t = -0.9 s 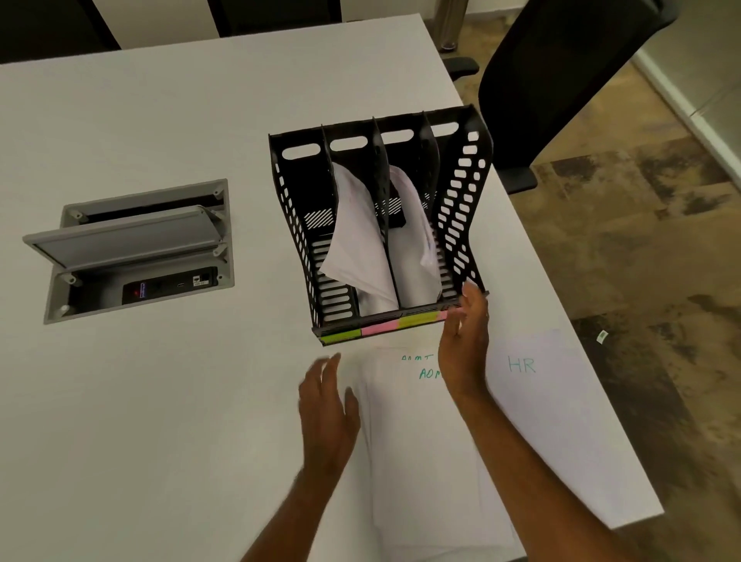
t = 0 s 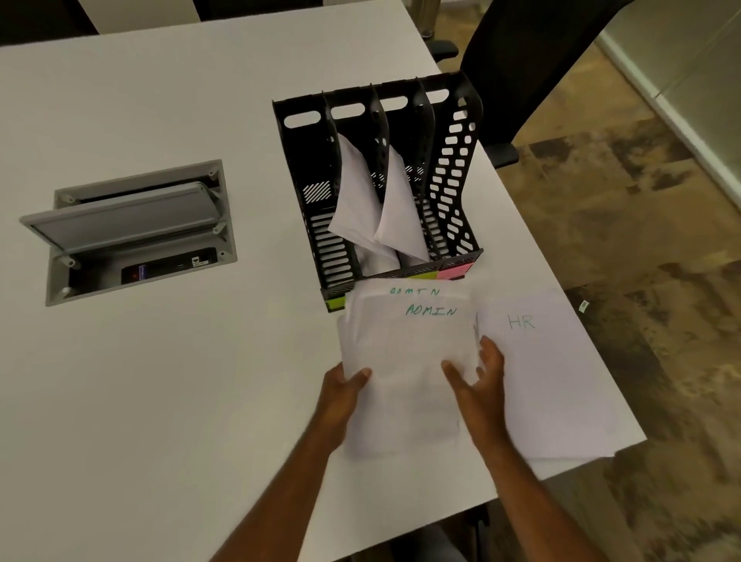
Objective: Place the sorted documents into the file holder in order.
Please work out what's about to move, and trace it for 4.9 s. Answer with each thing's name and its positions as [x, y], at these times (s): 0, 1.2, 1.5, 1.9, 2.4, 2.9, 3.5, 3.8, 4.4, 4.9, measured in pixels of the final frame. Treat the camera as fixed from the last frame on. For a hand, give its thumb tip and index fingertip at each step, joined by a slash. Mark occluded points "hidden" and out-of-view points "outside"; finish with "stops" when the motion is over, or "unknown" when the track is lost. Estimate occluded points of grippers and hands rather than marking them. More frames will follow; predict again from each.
white paper stack labeled ADMIN: [408, 369] [380, 380] [389, 364] [399, 356] [463, 262] [488, 151] [445, 207] stops
pale lavender paper stack labeled HR: [546, 377] [546, 377] [546, 377] [546, 377] [546, 377] [546, 377] [546, 377] [546, 377] [470, 387] [475, 311]
left hand: [365, 373]/[365, 361] [339, 369]/[345, 357] [350, 360]/[352, 343] [364, 355]/[372, 342] [355, 305]/[365, 284] [359, 310]/[347, 276] [369, 314]/[357, 279] [464, 370]/[449, 346] [448, 358]/[436, 353] [440, 305]/[442, 283]
right hand: [439, 365]/[477, 337] [412, 388]/[413, 370] [425, 382]/[423, 366] [429, 384]/[432, 368] [501, 315]/[500, 291] [490, 211]/[509, 186] [489, 230]/[496, 215] [560, 344]/[584, 340] [505, 369]/[512, 365] [510, 328]/[547, 302]

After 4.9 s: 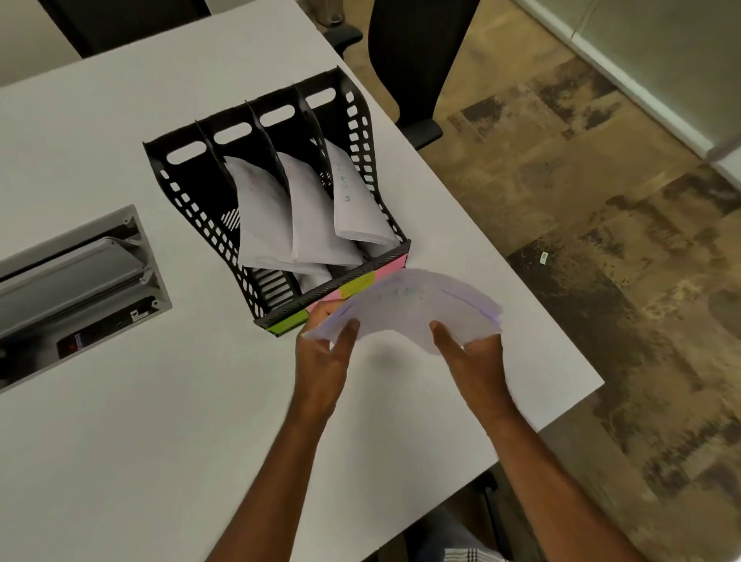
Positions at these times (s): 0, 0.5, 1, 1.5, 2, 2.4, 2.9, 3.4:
pale lavender paper stack labeled HR: [403, 311] [390, 346] [366, 345] [255, 250] [176, 228] [221, 250] [220, 257] [220, 257]
left hand: [357, 318]/[353, 296] [350, 343]/[351, 329] [330, 343]/[324, 334] [240, 324]/[239, 303] [263, 339]/[259, 316] [263, 338]/[254, 314] [265, 338]/[258, 316] [251, 330]/[257, 311]
right hand: [432, 323]/[458, 291] [413, 345]/[429, 323] [400, 356]/[411, 346] [335, 270]/[327, 285] [233, 259]/[219, 217] [261, 278]/[253, 248] [242, 279]/[254, 240] [311, 296]/[312, 277]

